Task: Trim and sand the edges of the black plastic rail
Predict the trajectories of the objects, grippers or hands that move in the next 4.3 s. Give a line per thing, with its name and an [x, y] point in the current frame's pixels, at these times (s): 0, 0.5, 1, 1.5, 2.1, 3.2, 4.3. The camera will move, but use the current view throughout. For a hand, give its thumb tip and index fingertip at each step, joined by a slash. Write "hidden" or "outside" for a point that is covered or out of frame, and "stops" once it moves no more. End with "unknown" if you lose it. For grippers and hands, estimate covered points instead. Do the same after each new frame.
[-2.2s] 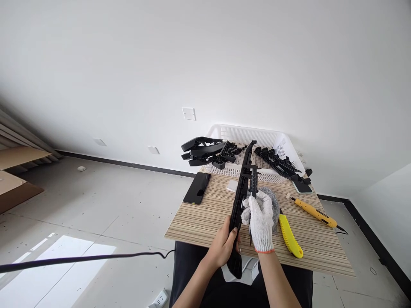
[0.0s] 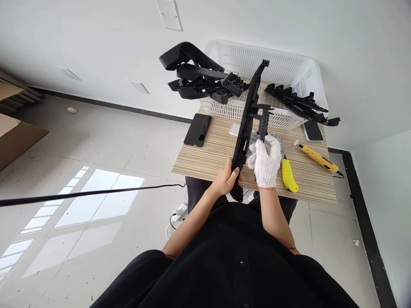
long black plastic rail: [245, 128] [247, 126] [252, 120] [248, 119] [248, 113] [251, 115] [230, 36]
black caliper: [264, 126] [265, 124] [271, 122] [269, 137] [261, 160] [301, 161] [295, 164]
left hand: [240, 167]/[238, 167] [242, 169]/[241, 165] [251, 195]/[246, 159] [250, 187]/[245, 161] [249, 182]/[245, 157] [248, 176]/[246, 161] [226, 26]/[228, 26]
right hand: [260, 139]/[264, 136] [262, 137]/[265, 135] [267, 136]/[279, 126] [266, 151]/[271, 148] [262, 171]/[264, 172] [303, 176]/[305, 168] [298, 173]/[300, 168]

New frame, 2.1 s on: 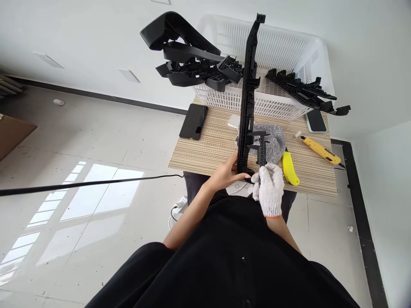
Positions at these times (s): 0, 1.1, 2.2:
long black plastic rail: [247, 103] [251, 104] [225, 3]
black caliper: [262, 153] [303, 153] [296, 157]
left hand: [249, 177]/[244, 151] [248, 171]/[246, 155] outside
right hand: [263, 165]/[264, 166] [305, 170]/[306, 161] [300, 167]/[302, 160]

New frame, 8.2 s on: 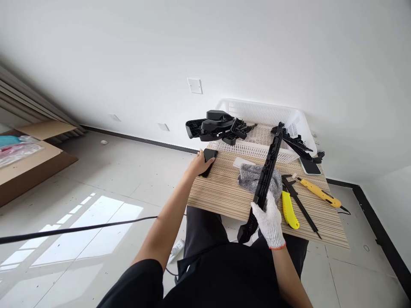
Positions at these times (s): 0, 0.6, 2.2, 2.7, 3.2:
long black plastic rail: [265, 180] [264, 180] [268, 170] [269, 165] [267, 166]
left hand: [215, 158]/[202, 148] [202, 161]/[205, 158] [251, 200]/[251, 197] [249, 198]/[250, 194] [249, 197]/[250, 193]
right hand: [253, 201]/[262, 187] [253, 203]/[262, 187] [262, 198]/[265, 195] unknown

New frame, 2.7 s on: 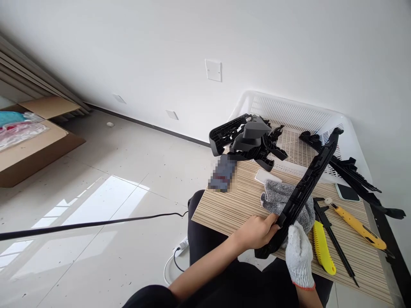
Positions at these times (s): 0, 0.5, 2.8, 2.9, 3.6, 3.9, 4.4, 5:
black caliper: [329, 229] [329, 229] [344, 182] [365, 189] [342, 186] [325, 181] [304, 180] [304, 177]
long black plastic rail: [304, 191] [301, 191] [298, 211] [301, 212] [277, 208] [280, 210] [285, 216] [285, 215]
left hand: [277, 228]/[276, 221] [277, 227]/[276, 219] [276, 238]/[281, 221] [277, 240]/[281, 223] [262, 252]/[266, 231] [266, 246]/[271, 226] [218, 184]/[215, 172] [234, 170]/[225, 168]

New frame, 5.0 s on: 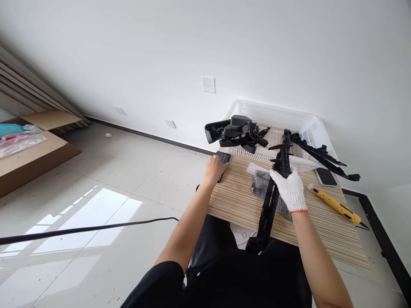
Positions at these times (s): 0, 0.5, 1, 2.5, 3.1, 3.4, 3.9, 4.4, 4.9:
black caliper: [284, 162] [285, 162] [288, 165] [331, 137] [320, 133] [320, 134] [319, 135] [324, 136] [300, 165]
long black plastic rail: [272, 195] [270, 195] [271, 189] [270, 184] stops
left hand: [227, 163]/[219, 162] [259, 189]/[252, 173] [269, 210]/[266, 199] [264, 217]/[260, 206] stops
right hand: [271, 170]/[281, 167] [272, 170]/[279, 168] [279, 172]/[287, 168] [325, 140]/[340, 142] [324, 142]/[330, 122] [326, 142]/[331, 122] [321, 143]/[333, 124] [324, 146]/[347, 117] [308, 167]/[312, 137]

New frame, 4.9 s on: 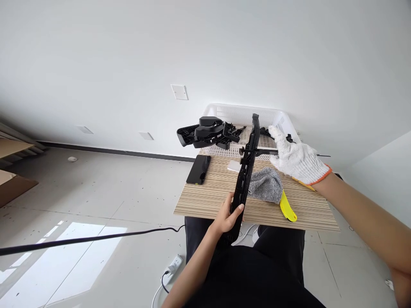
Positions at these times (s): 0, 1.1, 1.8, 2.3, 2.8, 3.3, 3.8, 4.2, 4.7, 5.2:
black caliper: [266, 152] [255, 156] [271, 160] [262, 160] [263, 161] [265, 166] [263, 173] [264, 171] [260, 184] [261, 181]
long black plastic rail: [245, 175] [249, 174] [249, 168] [248, 166] [248, 167] [249, 166] [248, 166] [249, 166] [250, 163] [251, 156]
left hand: [242, 205]/[240, 198] [248, 207]/[246, 195] [246, 201]/[246, 193] [245, 200]/[245, 190] [245, 200]/[244, 190] [245, 200]/[243, 189] [245, 201]/[242, 189] [246, 200]/[243, 189] [247, 198]/[246, 196] [246, 202]/[242, 192]
right hand: [273, 153]/[272, 126] [248, 164]/[251, 169] [269, 162]/[271, 146] [266, 161]/[266, 143] [268, 161]/[267, 145] [267, 167]/[271, 148] [267, 173]/[266, 157] [266, 173]/[272, 154] [267, 185]/[263, 169] [265, 182]/[263, 167]

